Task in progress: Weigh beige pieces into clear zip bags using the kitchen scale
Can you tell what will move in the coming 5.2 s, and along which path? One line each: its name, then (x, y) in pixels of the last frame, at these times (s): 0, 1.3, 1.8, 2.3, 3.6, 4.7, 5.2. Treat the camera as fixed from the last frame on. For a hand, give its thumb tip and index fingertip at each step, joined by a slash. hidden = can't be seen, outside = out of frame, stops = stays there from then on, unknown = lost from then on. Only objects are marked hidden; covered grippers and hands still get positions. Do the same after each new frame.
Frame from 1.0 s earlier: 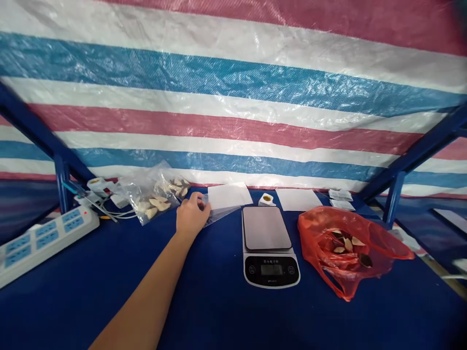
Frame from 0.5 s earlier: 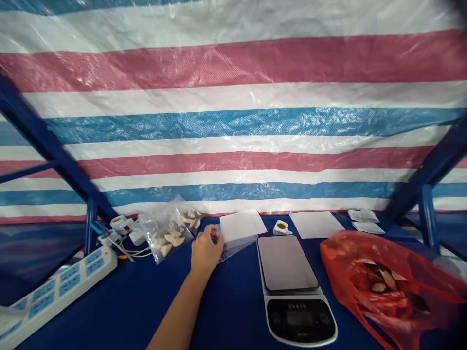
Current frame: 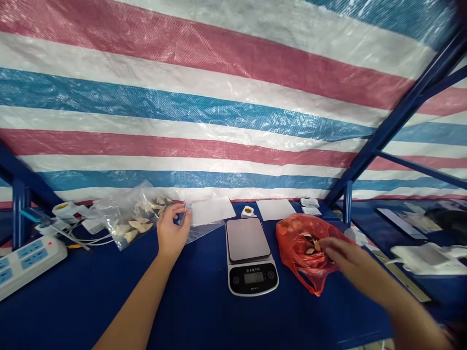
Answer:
clear zip bag: (200, 226) (161, 290) (218, 291) (205, 253) hidden (198, 239) (222, 251)
handful of beige pieces: (312, 245) (317, 236) hidden hidden (305, 250) (305, 253) (300, 254)
left hand: (189, 211)/(183, 207) (125, 280)/(108, 281) (202, 245)/(188, 240) (205, 220)/(204, 224) unknown
right hand: (329, 246)/(321, 243) (290, 231)/(287, 233) unknown

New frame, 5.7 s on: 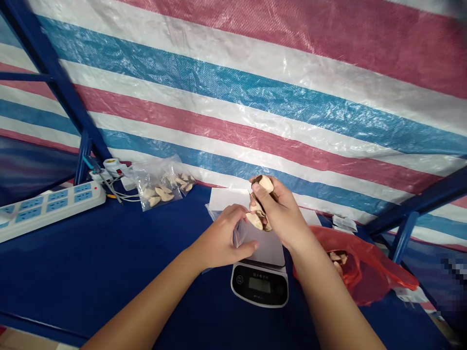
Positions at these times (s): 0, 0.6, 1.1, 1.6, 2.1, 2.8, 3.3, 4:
clear zip bag: (241, 233) (237, 232) (237, 237) (225, 240) (227, 252) (227, 242) (232, 236) (238, 232)
handful of beige pieces: (259, 203) (256, 206) (249, 224) (251, 228) (249, 223) (256, 214) (255, 218) (261, 221)
left hand: (257, 247)/(254, 223) (256, 241)/(241, 199) (254, 249)/(247, 197) (253, 245)/(242, 195) (250, 239)/(253, 207) (254, 240)/(252, 213) (257, 245)/(257, 211) (257, 247)/(255, 213)
right hand: (254, 181)/(253, 185) (250, 188)/(249, 190) (237, 223)/(238, 227) (234, 223)/(236, 231) (239, 222)/(236, 225) (244, 214)/(243, 216) (244, 217)/(240, 219) (250, 225)/(247, 225)

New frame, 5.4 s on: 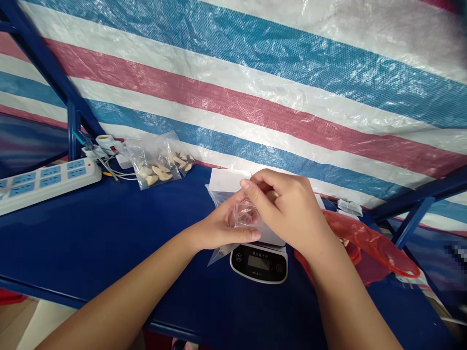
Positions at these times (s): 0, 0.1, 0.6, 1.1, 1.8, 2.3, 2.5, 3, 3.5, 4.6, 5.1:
clear zip bag: (238, 224) (238, 224) (216, 203) (272, 225) (269, 225) (269, 225) (269, 225) (290, 231) (287, 223) (269, 226) (269, 226)
handful of beige pieces: (272, 196) (275, 195) (318, 183) (466, 223) (326, 217) (321, 225) (323, 219) (345, 216) hidden (330, 247) (334, 256)
left hand: (265, 236)/(270, 197) (265, 237)/(271, 197) (225, 167)/(247, 150) (268, 234)/(291, 206) (225, 191)/(224, 186) (261, 225)/(262, 199) (289, 285)/(310, 232) (301, 254)/(315, 223) (301, 239)/(313, 214) (226, 190)/(225, 190) (226, 191)/(226, 191)
right hand: (243, 184)/(252, 197) (247, 181)/(251, 195) (285, 164)/(289, 176) (427, 165)/(415, 174) (319, 201)/(317, 200) (318, 192)/(313, 201) (317, 194)/(309, 207) (358, 196)/(334, 211) (331, 207)/(318, 214) (308, 221)/(316, 229) (308, 243)/(301, 237)

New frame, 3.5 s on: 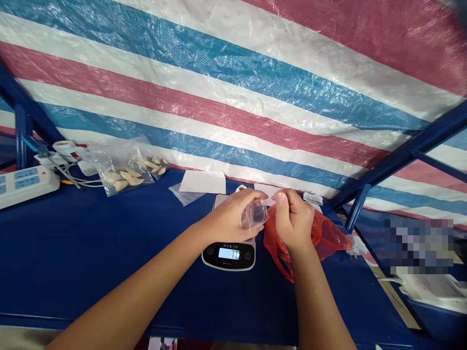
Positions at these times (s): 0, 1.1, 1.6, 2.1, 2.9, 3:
clear zip bag: (252, 215) (240, 220) stops
left hand: (261, 226)/(269, 203) (199, 191)/(199, 191) stops
right hand: (279, 195)/(273, 203) (273, 212)/(280, 218) (272, 231)/(268, 226) (250, 216)/(257, 222) (275, 223)/(284, 229) unknown

